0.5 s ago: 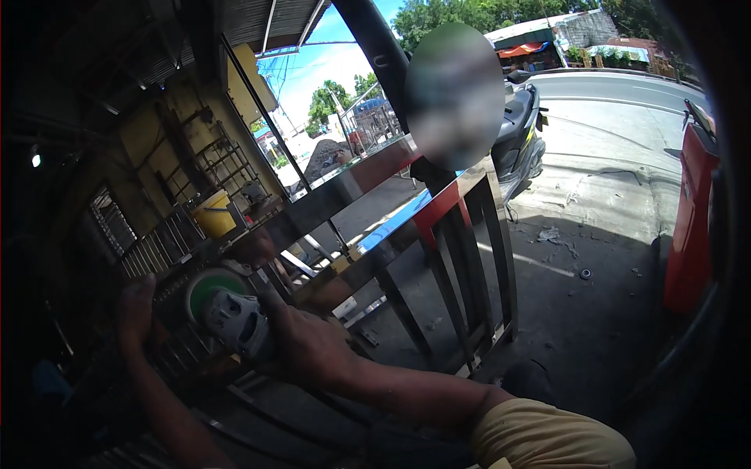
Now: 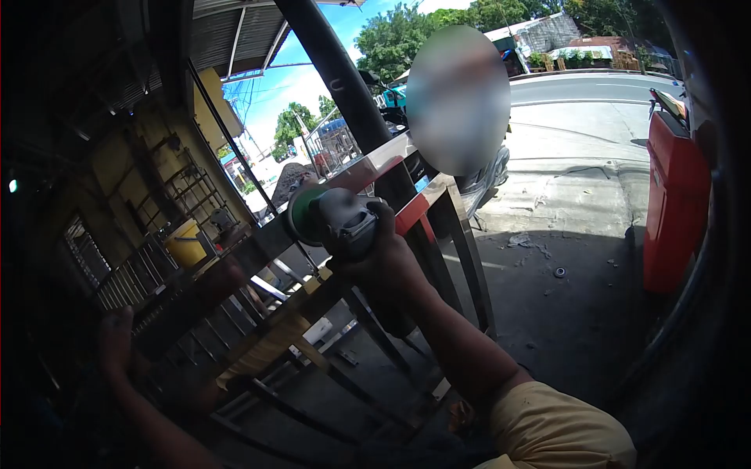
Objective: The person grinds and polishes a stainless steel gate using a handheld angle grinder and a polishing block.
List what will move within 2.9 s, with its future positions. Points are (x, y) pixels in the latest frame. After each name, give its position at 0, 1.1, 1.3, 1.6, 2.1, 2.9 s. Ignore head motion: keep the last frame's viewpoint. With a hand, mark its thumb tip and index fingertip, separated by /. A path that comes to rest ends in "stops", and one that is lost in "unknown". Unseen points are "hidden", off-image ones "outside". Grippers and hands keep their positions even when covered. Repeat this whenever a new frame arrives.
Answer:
angle grinder with green disc: (356, 238) (372, 419) (403, 386) (464, 327) (525, 295) (497, 312)
green polishing block: hidden hidden hidden (491, 385) (480, 422) (466, 336)
left hand: (123, 308)/(119, 322) (409, 455)/(406, 446) (428, 434)/(415, 419) (484, 370)/(472, 365) (494, 398)/(479, 397) (457, 324)/(470, 326)
right hand: (330, 270)/(365, 208) (405, 445)/(373, 401) (409, 403)/(393, 371) (468, 314)/(456, 312) (541, 278)/(520, 290) (489, 302)/(505, 297)

